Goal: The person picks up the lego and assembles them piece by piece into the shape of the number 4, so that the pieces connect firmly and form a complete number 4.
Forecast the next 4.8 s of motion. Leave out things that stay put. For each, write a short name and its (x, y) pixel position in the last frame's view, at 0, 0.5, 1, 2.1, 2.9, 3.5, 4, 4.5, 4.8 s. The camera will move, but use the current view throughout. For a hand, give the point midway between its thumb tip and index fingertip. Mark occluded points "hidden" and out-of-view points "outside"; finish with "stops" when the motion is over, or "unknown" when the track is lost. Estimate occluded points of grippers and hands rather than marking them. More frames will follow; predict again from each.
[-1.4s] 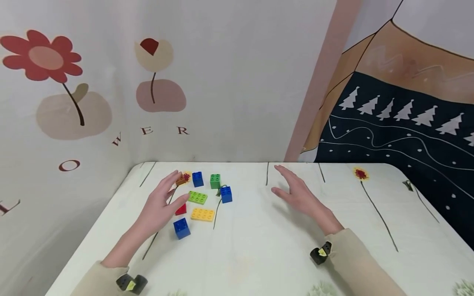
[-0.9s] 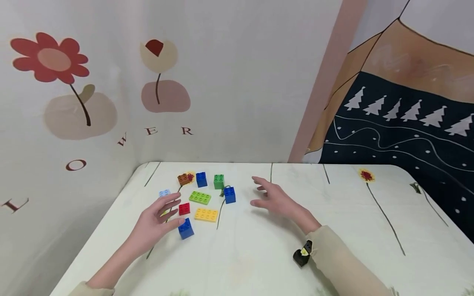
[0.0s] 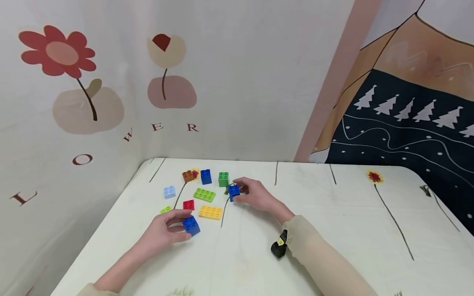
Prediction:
blue square lego brick: (234, 192) (236, 194) (247, 196) (275, 198) (275, 199) (275, 200) (273, 202) stops
blue square lego brick: (191, 226) (191, 226) (192, 226) (213, 220) (252, 191) (267, 188) (274, 191) stops
left hand: (186, 223) (185, 226) (186, 226) (206, 219) (244, 190) (259, 186) (267, 188) stops
right hand: (226, 191) (228, 194) (240, 197) (268, 199) stops

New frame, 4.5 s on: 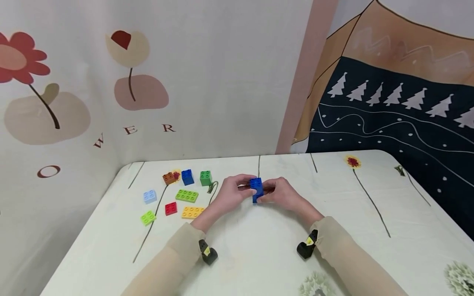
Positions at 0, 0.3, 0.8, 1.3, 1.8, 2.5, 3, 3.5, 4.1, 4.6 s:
long yellow lego plate: (192, 212) (192, 212) (192, 212) (192, 212) (192, 212) (192, 212) (191, 213) (192, 212) (206, 201) (224, 192)
left hand: (250, 185) (251, 185) (251, 186) (247, 186) (208, 190) (185, 206) (191, 214) (193, 214) (207, 203) (224, 195)
right hand: (251, 196) (251, 196) (250, 196) (251, 197) (252, 196) (250, 185) stops

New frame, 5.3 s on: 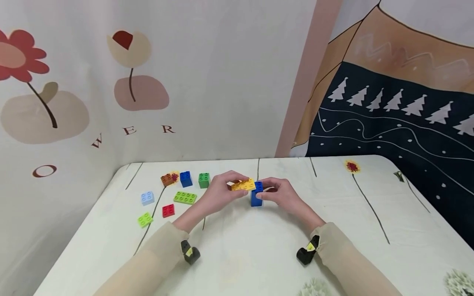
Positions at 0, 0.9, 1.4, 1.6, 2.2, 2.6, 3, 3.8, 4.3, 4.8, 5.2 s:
left hand: (242, 186) (248, 185) (249, 185) (249, 186) (250, 187) (250, 187) (247, 186) (193, 186) (182, 195) (183, 197) (187, 194)

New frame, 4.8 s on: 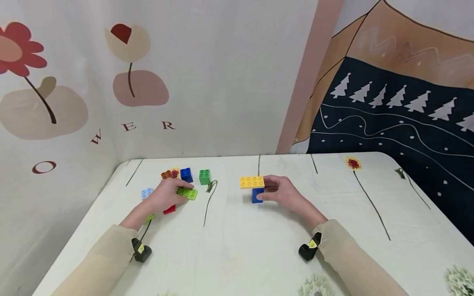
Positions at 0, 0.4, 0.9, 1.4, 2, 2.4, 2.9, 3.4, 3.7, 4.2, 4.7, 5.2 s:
long lime green lego plate: (187, 193) (190, 189) (207, 186) (230, 182) (241, 179) stops
left hand: (184, 194) (188, 191) (205, 188) (230, 182) (239, 180) (240, 181) (241, 182) (240, 182) (236, 177) (192, 174) (166, 189) (164, 204)

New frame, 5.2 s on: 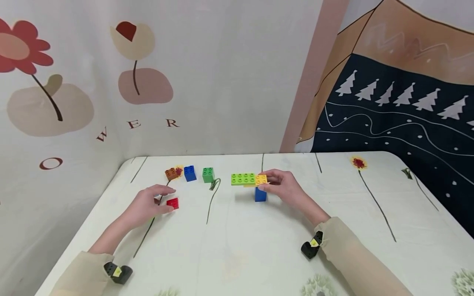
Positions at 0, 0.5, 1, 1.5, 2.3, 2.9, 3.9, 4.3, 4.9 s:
small red lego brick: (173, 203) (172, 203) (183, 196) (213, 187) (237, 186) stops
left hand: (168, 201) (168, 204) (179, 196) (208, 187) (232, 179) (234, 179) (235, 175) stops

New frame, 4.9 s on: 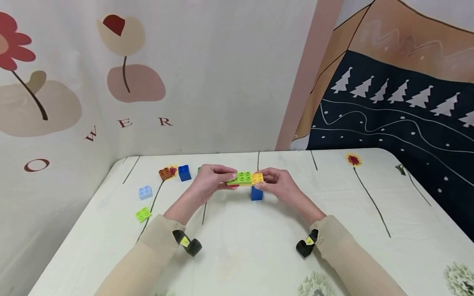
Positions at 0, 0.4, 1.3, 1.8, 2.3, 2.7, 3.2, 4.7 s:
small lime green lego plate: (143, 215) (143, 215) (143, 215) (143, 215) (142, 214) (142, 212) (148, 204) (220, 168)
left hand: (230, 175) (214, 170) (144, 193) (138, 208) (142, 213) (142, 212) (148, 204) (217, 169)

